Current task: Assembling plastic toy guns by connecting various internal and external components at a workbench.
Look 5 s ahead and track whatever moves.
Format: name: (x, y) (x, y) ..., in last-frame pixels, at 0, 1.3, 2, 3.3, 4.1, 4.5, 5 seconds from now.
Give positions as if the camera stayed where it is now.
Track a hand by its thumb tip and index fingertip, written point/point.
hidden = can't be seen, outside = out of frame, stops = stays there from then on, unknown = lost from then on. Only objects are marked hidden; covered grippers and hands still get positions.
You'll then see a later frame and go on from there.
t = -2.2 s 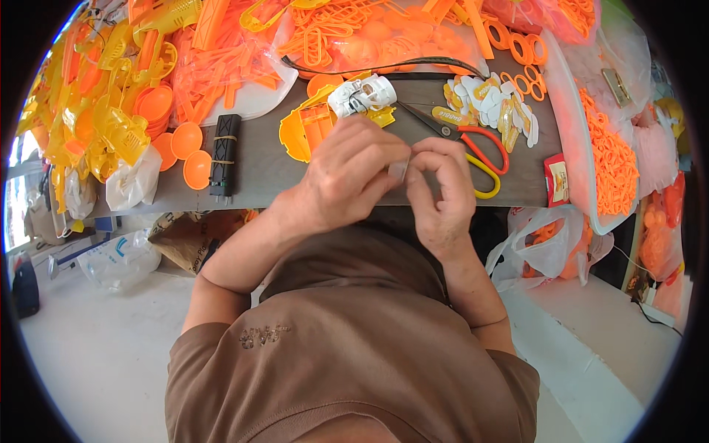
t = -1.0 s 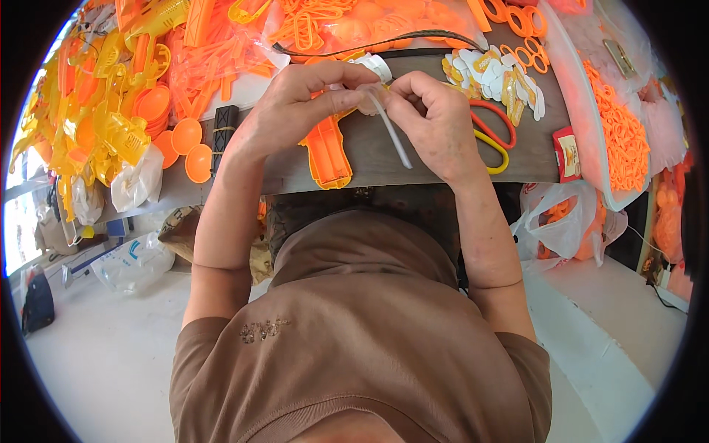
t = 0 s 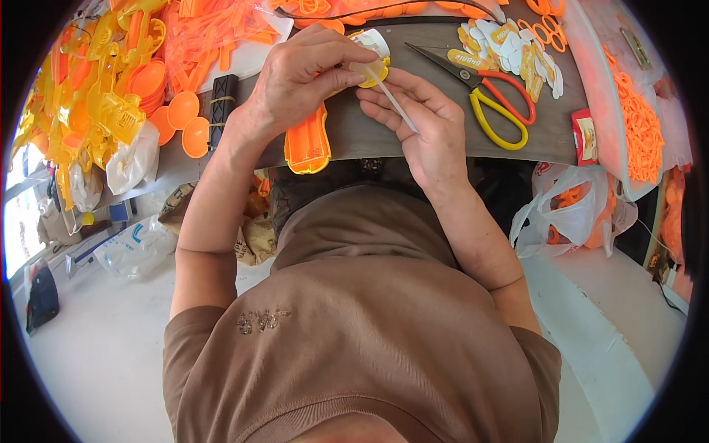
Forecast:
yellow and orange toy gun body with white mechanism: (307, 127) (301, 131) (332, 136) (310, 91) (310, 91) (310, 91) (323, 99)
orange ring trigger: hidden hidden hidden (394, 144) (343, 135) (337, 138) (341, 106)
left hand: (358, 77)/(371, 57) (349, 73)/(363, 57) (348, 97)/(381, 69) (391, 171)/(414, 135) (336, 137)/(328, 130) (339, 131)/(331, 133) (335, 124)/(318, 75)
right hand: (396, 89)/(379, 70) (394, 95)/(369, 71) (399, 95)/(415, 86) (417, 167)/(411, 137) (373, 140)/(361, 138) (367, 153)/(352, 140) (363, 119)/(362, 109)

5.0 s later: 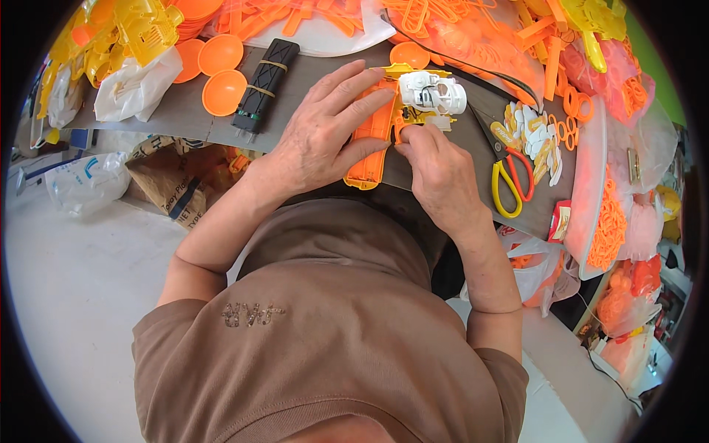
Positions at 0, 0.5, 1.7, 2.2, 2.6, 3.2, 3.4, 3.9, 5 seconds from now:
yellow and orange toy gun body with white mechanism: (379, 116) (378, 111) (382, 107) (382, 106) (379, 134) (375, 129) (373, 128) (371, 134) (365, 142)
left hand: (377, 144)/(390, 94) (380, 146)/(398, 120) (387, 145)/(403, 119) (385, 144)/(403, 116) (398, 105)/(412, 80) (408, 92)/(421, 89) (405, 90)/(418, 87) (403, 100)/(413, 94) (393, 103)/(404, 94)
right hand: (403, 149)/(408, 141) (400, 149)/(408, 143) (440, 100)/(441, 94) (453, 81)/(448, 73) (461, 101)/(459, 87) (443, 109)/(449, 84) (443, 106)/(449, 82) (442, 104)/(448, 83) (434, 106)/(447, 85)

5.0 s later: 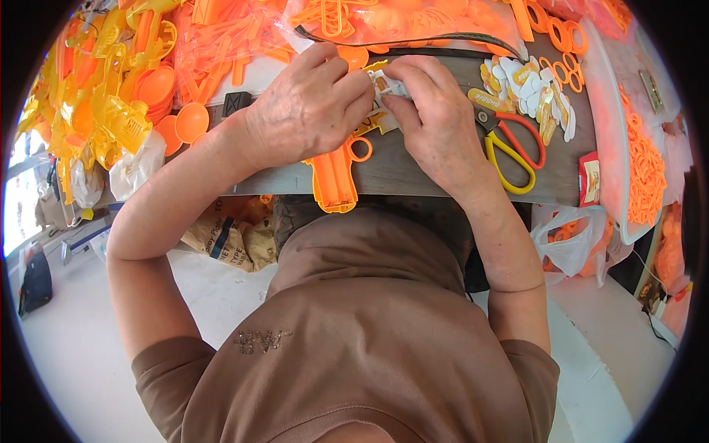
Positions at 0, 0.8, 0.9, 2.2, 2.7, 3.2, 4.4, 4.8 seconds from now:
yellow and orange toy gun body with white mechanism: (330, 161) (330, 161) (334, 169) (333, 168) (334, 163) (332, 153) (342, 148) (342, 149)
left hand: (345, 113)/(350, 100) (343, 122)/(357, 99) (346, 126)/(358, 103) (326, 142)/(348, 113) (329, 135)/(340, 106) (361, 156)/(333, 97) (364, 158)/(339, 97) (365, 159)/(340, 97)

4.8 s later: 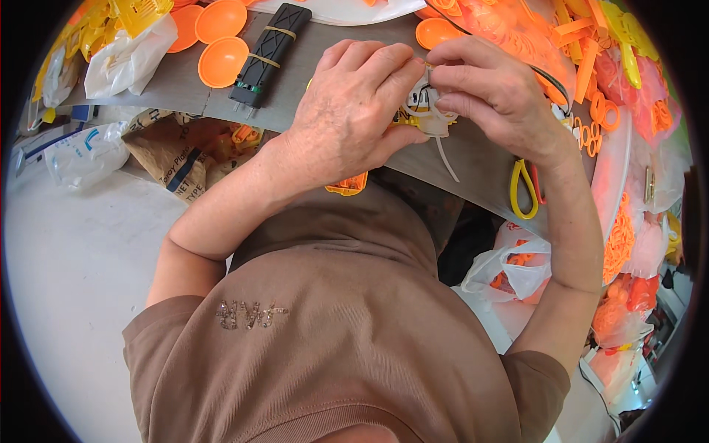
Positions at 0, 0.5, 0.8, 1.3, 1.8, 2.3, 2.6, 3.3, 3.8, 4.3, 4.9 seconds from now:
yellow and orange toy gun body with white mechanism: (397, 116) (396, 114) (397, 115) (384, 103) (381, 102) (381, 106) (381, 109) (377, 113) (381, 130) (382, 139) (402, 115)
left hand: (412, 136)/(426, 66) (411, 133)/(423, 65) (421, 126)/(427, 59) (404, 92)/(401, 81) (404, 101)/(398, 94) (400, 106)/(396, 99) (403, 110)/(401, 103) (401, 119)/(406, 103) (405, 123)/(421, 110) (408, 137)/(425, 117) (420, 114)/(430, 95)
right hand: (449, 97)/(440, 80) (447, 101)/(447, 91) (440, 89)/(439, 83) (452, 79)/(445, 72) (440, 102)/(439, 90) (438, 113)/(443, 107) (438, 115)/(444, 110) (435, 119)/(443, 118) (439, 122)/(448, 119) (440, 114)/(449, 112) (448, 102)/(453, 80)

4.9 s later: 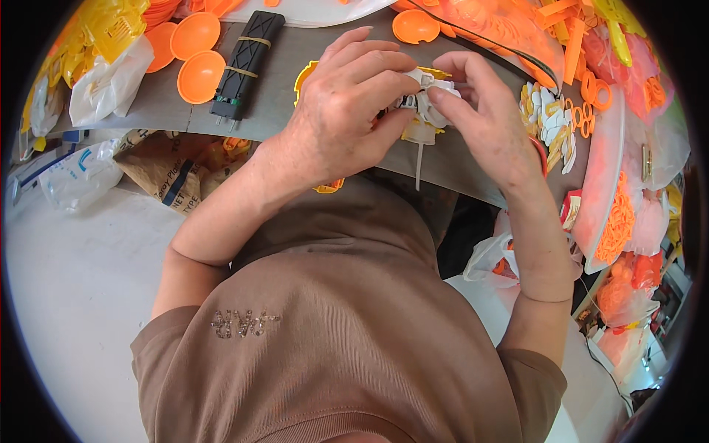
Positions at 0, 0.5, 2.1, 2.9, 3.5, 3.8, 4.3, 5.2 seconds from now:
yellow and orange toy gun body with white mechanism: (385, 113) (389, 112) (388, 119) (381, 123) (378, 112) (368, 115) (371, 96) (378, 89)
black battery pack with rubber bands: (247, 65) (247, 65) (247, 65) (247, 65) (247, 65) (247, 65) (247, 65) (248, 34)
right hand: (432, 95)/(436, 71) (431, 93)/(433, 71) (423, 94)/(425, 73) (423, 95)/(424, 71) (434, 80)/(433, 60) (443, 67)/(439, 51) (506, 116)/(501, 101) (358, 191)/(389, 149)

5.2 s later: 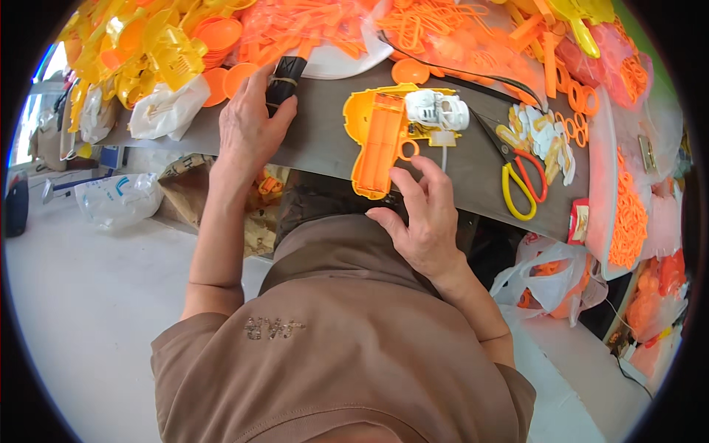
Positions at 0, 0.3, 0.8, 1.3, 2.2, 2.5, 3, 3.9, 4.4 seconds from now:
orange ring trigger: (408, 150) (409, 149) (416, 146) (416, 147) (412, 148) (415, 146) (411, 145) (415, 137) (420, 143)
black battery pack with rubber bands: (284, 84) (258, 70) (366, 38) (377, 44) (376, 55) (375, 56) (329, 45) (313, 105) (317, 72)
left hand: (290, 100)/(271, 71) (262, 69)/(272, 52) (369, 24)/(375, 22) (385, 47)/(384, 30) (386, 74)/(371, 30) (380, 70)/(368, 28) (328, 41)/(321, 7) (331, 86)/(307, 60) (291, 55)/(314, 47)
right hand: (375, 212)/(396, 172) (364, 210)/(379, 160) (379, 201)/(383, 164) (373, 203)/(378, 164) (368, 199)/(374, 166) (374, 195)/(373, 163) (370, 190)/(371, 160) (375, 193)/(389, 151) (385, 204)/(389, 169)

